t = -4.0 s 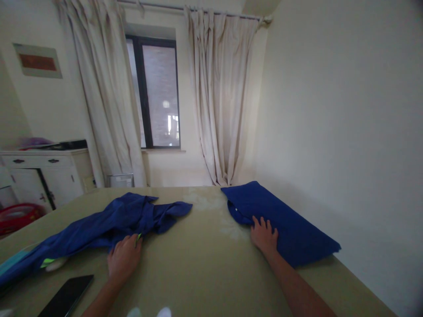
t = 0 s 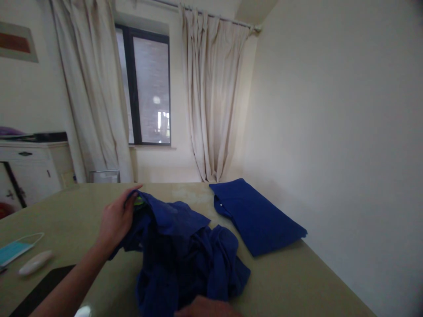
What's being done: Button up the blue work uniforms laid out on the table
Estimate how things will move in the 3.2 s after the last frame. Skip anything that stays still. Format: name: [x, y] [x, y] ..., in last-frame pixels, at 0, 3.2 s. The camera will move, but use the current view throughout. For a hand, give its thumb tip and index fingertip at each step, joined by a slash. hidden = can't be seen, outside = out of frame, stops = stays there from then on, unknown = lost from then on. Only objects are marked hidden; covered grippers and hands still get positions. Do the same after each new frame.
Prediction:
blue work shirt with reflective stripes: [182, 255] [201, 181]
left hand: [134, 194]/[138, 186] [160, 153]/[79, 52]
right hand: outside/[176, 311] [265, 66]/[259, 48]

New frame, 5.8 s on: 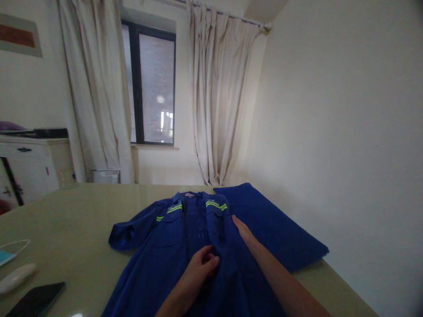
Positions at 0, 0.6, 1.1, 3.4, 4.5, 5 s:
left hand: [219, 255]/[216, 246] [215, 276]/[217, 251] [213, 269]/[217, 243] unknown
right hand: [230, 214]/[225, 220] [235, 199]/[241, 198] [225, 197]/[229, 200] [204, 204]/[206, 198] [198, 201]/[200, 195] [205, 201]/[211, 197]

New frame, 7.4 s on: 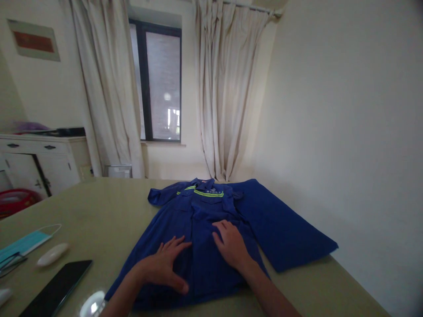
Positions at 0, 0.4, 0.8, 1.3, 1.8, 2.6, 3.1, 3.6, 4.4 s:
left hand: [181, 283]/[189, 243] [159, 234]/[165, 228] [165, 227]/[164, 223] [151, 233]/[152, 238] [196, 272]/[197, 274] [172, 266]/[192, 241] [180, 246]/[187, 238] [151, 237]/[155, 229] [109, 227]/[110, 228]
right hand: [213, 236]/[210, 229] [192, 270]/[189, 254] [181, 255]/[177, 258] [182, 191]/[177, 193] [201, 178]/[202, 178] [213, 258]/[204, 248] [194, 300]/[193, 278] [249, 225]/[243, 226] [307, 230]/[300, 232]

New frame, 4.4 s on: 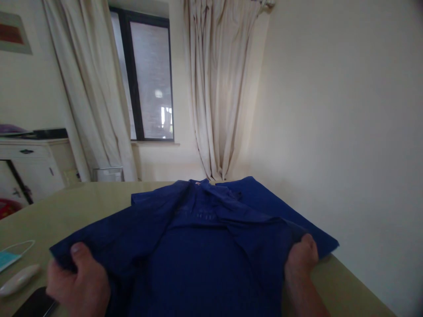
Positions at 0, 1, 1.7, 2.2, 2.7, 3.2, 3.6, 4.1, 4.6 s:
left hand: [86, 244]/[89, 244] [194, 285]/[202, 281] [192, 286]/[201, 283] [195, 273]/[200, 273] [200, 282]/[195, 290] outside [198, 285]/[200, 288] [192, 291]/[195, 279] [189, 291]/[200, 280]
right hand: [308, 230]/[301, 232] [204, 268]/[205, 270] [205, 273]/[207, 273] [202, 274]/[207, 271] [201, 275]/[206, 269] [207, 268]/[209, 257] [207, 280]/[205, 277] [208, 291]/[199, 285] [201, 280]/[199, 285]

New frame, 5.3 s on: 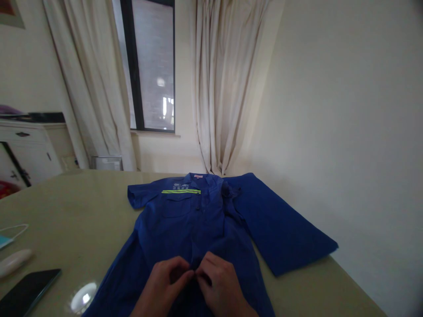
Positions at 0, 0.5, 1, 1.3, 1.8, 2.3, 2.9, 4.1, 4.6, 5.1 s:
left hand: [196, 269]/[189, 280] [191, 269]/[188, 261] [192, 265]/[193, 258] [193, 269]/[200, 266] [186, 275]/[197, 269] [198, 274]/[199, 286] [178, 278]/[198, 266] [191, 259]/[198, 261] [193, 262]/[200, 257] [192, 259]/[202, 253]
right hand: [200, 274]/[196, 281] [196, 274]/[191, 279] [198, 270]/[193, 273] [197, 267]/[195, 271] [197, 270]/[195, 272] [199, 257]/[196, 251] [212, 268]/[196, 261] [205, 257]/[198, 257] [203, 262]/[196, 261] [202, 257]/[197, 261]

